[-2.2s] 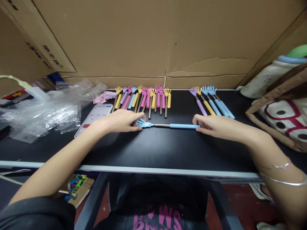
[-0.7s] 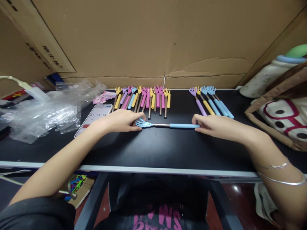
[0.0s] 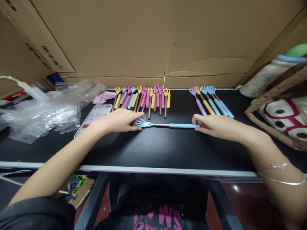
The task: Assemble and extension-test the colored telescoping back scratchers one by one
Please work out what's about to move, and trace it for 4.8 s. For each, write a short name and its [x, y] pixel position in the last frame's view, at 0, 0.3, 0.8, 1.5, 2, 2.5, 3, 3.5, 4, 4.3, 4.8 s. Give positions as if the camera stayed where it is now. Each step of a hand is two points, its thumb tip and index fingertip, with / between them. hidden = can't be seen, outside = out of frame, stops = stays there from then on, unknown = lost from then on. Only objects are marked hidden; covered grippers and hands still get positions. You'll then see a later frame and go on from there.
light blue telescoping back scratcher: [168, 126] [168, 125] [168, 125] [168, 125] [168, 125] [168, 125] [168, 125] [168, 125] [167, 125] [168, 125] [168, 118]
left hand: [139, 127]/[142, 122] [140, 127]/[142, 121] [140, 126]/[143, 120] [140, 126]/[143, 121] [140, 127]/[143, 120] [143, 123]/[142, 119] [141, 125]/[140, 120] [142, 128]/[144, 119] [142, 127]/[145, 120] [142, 128]/[144, 121] [145, 123]/[147, 117]
right hand: [196, 129]/[198, 128] [195, 128]/[199, 128] [196, 128]/[199, 128] [195, 128]/[198, 127] [196, 128]/[198, 127] [196, 128]/[198, 127] [196, 128]/[198, 127] [197, 129]/[197, 125] [190, 124]/[187, 121] [181, 127]/[178, 124] [182, 119]/[181, 119]

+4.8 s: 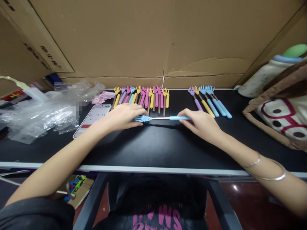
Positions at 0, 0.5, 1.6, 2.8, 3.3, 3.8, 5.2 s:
light blue telescoping back scratcher: [167, 118] [167, 122] [169, 104] [170, 100] [173, 108] [169, 113] [171, 96]
left hand: [143, 123]/[145, 117] [152, 123]/[151, 120] [125, 103]/[116, 104] [98, 96]/[99, 104] [140, 104]/[136, 111] [163, 111]/[154, 114] [90, 96]/[88, 99]
right hand: [181, 119]/[179, 118] [174, 123]/[172, 118] [209, 107]/[214, 109] [231, 105]/[233, 105] [192, 108]/[193, 111] [172, 113]/[173, 114] [248, 101]/[247, 101]

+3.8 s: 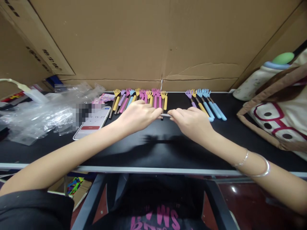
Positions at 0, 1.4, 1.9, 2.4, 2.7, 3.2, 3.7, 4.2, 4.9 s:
light blue telescoping back scratcher: [166, 115] [169, 99] [170, 109] [164, 106] [163, 99] [166, 101] [164, 97] [162, 101] [167, 110]
left hand: [161, 114]/[153, 116] [91, 99]/[88, 101] [91, 105]/[89, 103] [69, 99]/[62, 95] [69, 96]/[59, 88] [69, 95]/[58, 89] [87, 94]/[80, 85] [104, 100]/[102, 92] [129, 112]/[126, 105]
right hand: [169, 116]/[171, 117] [241, 104]/[241, 104] [246, 118]/[244, 112] [259, 101]/[269, 100] [256, 94]/[265, 98] [270, 95]/[272, 97] [256, 95]/[256, 94] [225, 102]/[220, 102] [202, 109]/[198, 111]

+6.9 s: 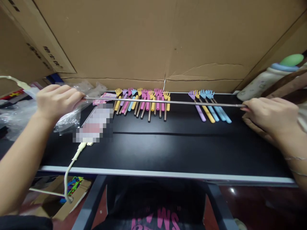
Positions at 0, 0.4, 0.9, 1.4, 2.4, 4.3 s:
light blue telescoping back scratcher: [166, 102] [167, 100] [169, 111] [169, 118] [167, 103] [171, 98]
left hand: [86, 95]/[77, 102] [91, 95]/[86, 102] [128, 107]/[121, 112] [146, 117]/[138, 121] [116, 101]/[104, 103] [76, 91]/[65, 88]
right hand: [236, 108]/[242, 108] [239, 108]/[241, 105] [203, 113]/[204, 115] [185, 119]/[189, 122] [210, 107]/[218, 107] unknown

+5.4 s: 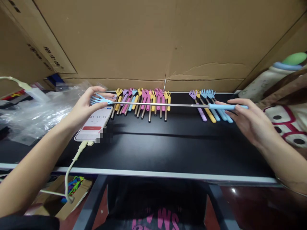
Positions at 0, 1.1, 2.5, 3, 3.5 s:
light blue telescoping back scratcher: [169, 105] [171, 115] [170, 107] [168, 104] [169, 103]
left hand: [110, 102]/[106, 92] [150, 114]/[150, 112] [126, 103]/[119, 106] [85, 98]/[81, 103] unknown
right hand: [232, 105]/[230, 103] [192, 116]/[187, 119] [209, 112]/[211, 113] [244, 111]/[246, 110] [244, 112]/[241, 110]

